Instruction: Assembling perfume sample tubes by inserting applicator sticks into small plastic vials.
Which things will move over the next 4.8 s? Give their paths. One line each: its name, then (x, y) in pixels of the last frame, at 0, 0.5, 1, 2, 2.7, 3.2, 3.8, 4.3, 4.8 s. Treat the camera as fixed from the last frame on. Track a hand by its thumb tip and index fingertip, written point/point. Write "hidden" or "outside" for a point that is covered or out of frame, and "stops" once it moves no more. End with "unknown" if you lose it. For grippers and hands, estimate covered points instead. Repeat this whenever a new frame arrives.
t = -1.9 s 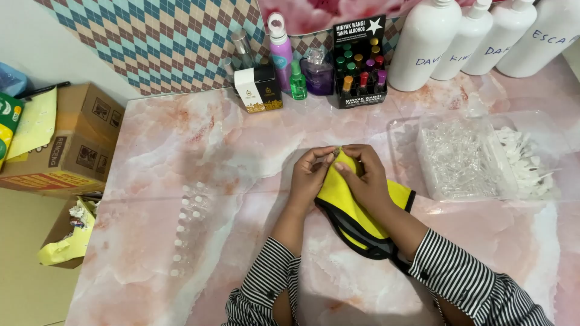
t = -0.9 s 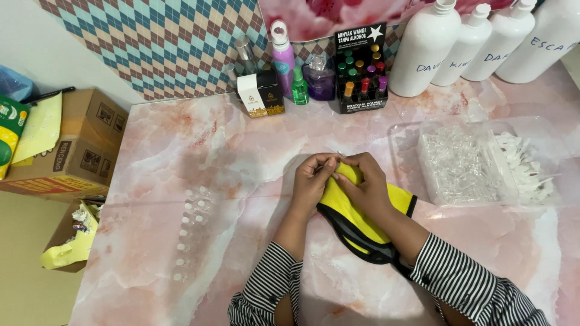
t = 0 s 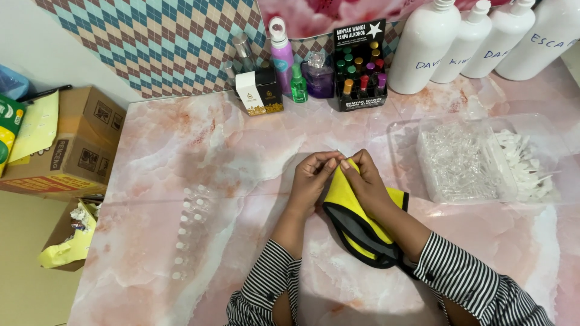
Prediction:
left hand: (336, 158)/(339, 152) (342, 159)/(347, 158) (344, 159)/(347, 157) (340, 160)/(346, 153) (325, 151)/(333, 144) (333, 155)/(340, 150) (338, 156)/(340, 152) (333, 157)/(337, 150) (338, 160)/(340, 153)
right hand: (348, 161)/(349, 169) (355, 160)/(356, 170) (365, 152)/(361, 168) (345, 165)/(351, 149) (344, 160)/(338, 154) (349, 161)/(350, 162) (340, 170)/(350, 167) (337, 171)/(346, 164) (350, 157)/(354, 166)

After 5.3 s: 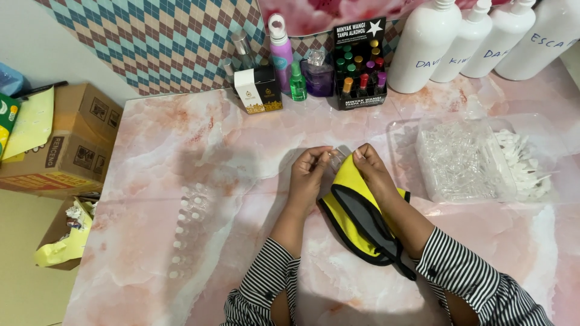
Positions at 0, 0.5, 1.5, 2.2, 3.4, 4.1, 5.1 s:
left hand: (327, 153)/(331, 147) (326, 152)/(329, 145) (330, 153)/(328, 146) (330, 153)/(328, 146) (328, 152)/(327, 147) (339, 162)/(340, 154) (333, 157)/(333, 147)
right hand: (356, 151)/(355, 160) (338, 166)/(343, 161) (340, 169)/(337, 159) (341, 169)/(338, 160) (367, 154)/(366, 144) (348, 160)/(351, 161) (334, 170)/(337, 161)

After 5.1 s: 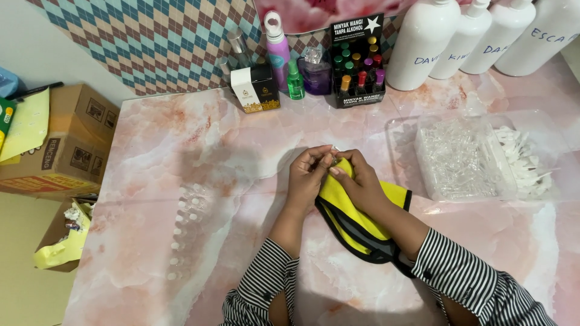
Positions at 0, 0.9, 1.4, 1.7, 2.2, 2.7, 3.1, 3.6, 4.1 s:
left hand: (331, 156)/(331, 146) (316, 149)/(317, 140) (321, 149)/(321, 142) (321, 146)/(324, 139) (318, 147)/(323, 151) (334, 153)/(333, 158) (317, 146)/(325, 155) (326, 150)/(326, 141) (346, 164)/(342, 150)
right hand: (332, 169)/(335, 160) (326, 174)/(332, 157) (332, 168)/(338, 152) (332, 167)/(337, 154) (345, 159)/(355, 155) (340, 161)/(344, 163) (327, 174)/(342, 165) (337, 162)/(343, 160) (356, 150)/(347, 153)

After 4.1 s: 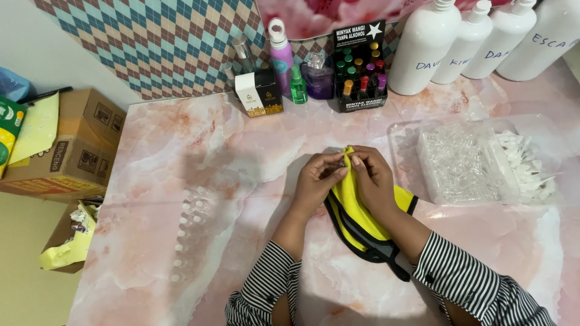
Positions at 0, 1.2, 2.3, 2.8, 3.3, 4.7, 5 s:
yellow cloth with black trim: (365, 210) (364, 213) (364, 214) (364, 214) (366, 219) (368, 248) (364, 239)
small clear plastic vial: (343, 160) (345, 161) (340, 163) (331, 159) (322, 171) (348, 184) (455, 170)
left hand: (348, 169)/(343, 155) (347, 165)/(347, 158) (343, 166)/(342, 154) (328, 158)/(333, 153) (325, 167)/(322, 159) (349, 189)/(347, 174) (461, 175)/(461, 155)
right hand: (357, 155)/(349, 158) (352, 158)/(348, 157) (339, 174)/(342, 140) (337, 176)/(337, 144) (328, 186)/(329, 166) (363, 195)/(356, 182) (453, 167)/(454, 159)

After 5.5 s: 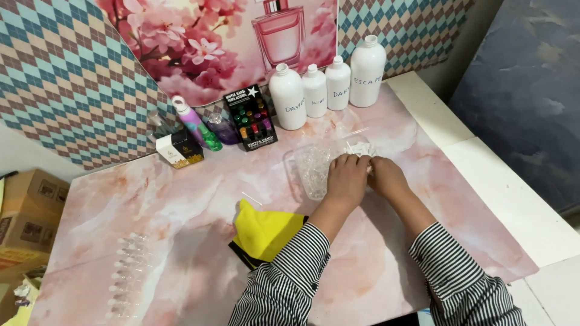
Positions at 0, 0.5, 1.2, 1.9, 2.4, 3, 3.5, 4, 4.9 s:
small clear plastic vial: (333, 168) (361, 163) (237, 203) (227, 211) (225, 207) (229, 207) (213, 218) (147, 266) (143, 267)
white applicator stick with cap: hidden (366, 160) (240, 195) (235, 203) (225, 205) (229, 204) (209, 216) (139, 266) (134, 267)
left hand: (367, 169)/(367, 161) (364, 166)/(363, 151) (239, 212)/(236, 201) (231, 213)/(225, 203) (227, 212)/(222, 204) (229, 212)/(223, 203) (207, 234)/(197, 216) (156, 286)/(133, 281) (148, 286)/(125, 281)
right hand: (368, 179)/(370, 168) (371, 164)/(367, 158) (237, 198)/(239, 192) (238, 198)/(248, 195) (226, 204)/(230, 208) (230, 212)/(231, 201) (215, 219)/(214, 211) (148, 270)/(146, 262) (141, 274)/(142, 263)

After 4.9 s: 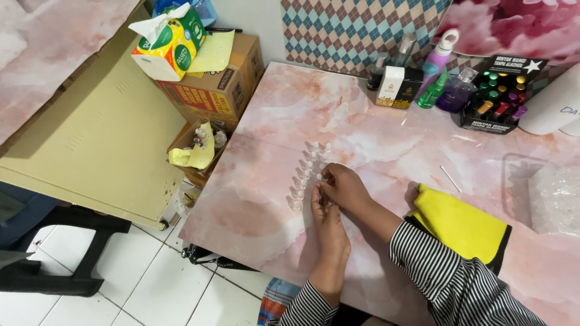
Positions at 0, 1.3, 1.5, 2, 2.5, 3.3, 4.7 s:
yellow cloth with black trim: (460, 230) (481, 244) (485, 245) (476, 231) stops
left hand: (339, 204)/(312, 185) (481, 232)/(494, 208) (487, 226)/(506, 207) (568, 220)/outside (579, 222)/outside (567, 209)/(567, 205) outside/(570, 223)
right hand: (320, 186)/(324, 176) (474, 218)/(478, 212) (483, 215)/(487, 209) (562, 209)/(562, 204) (572, 215)/(570, 210) (574, 224)/(575, 215) outside/(579, 204)

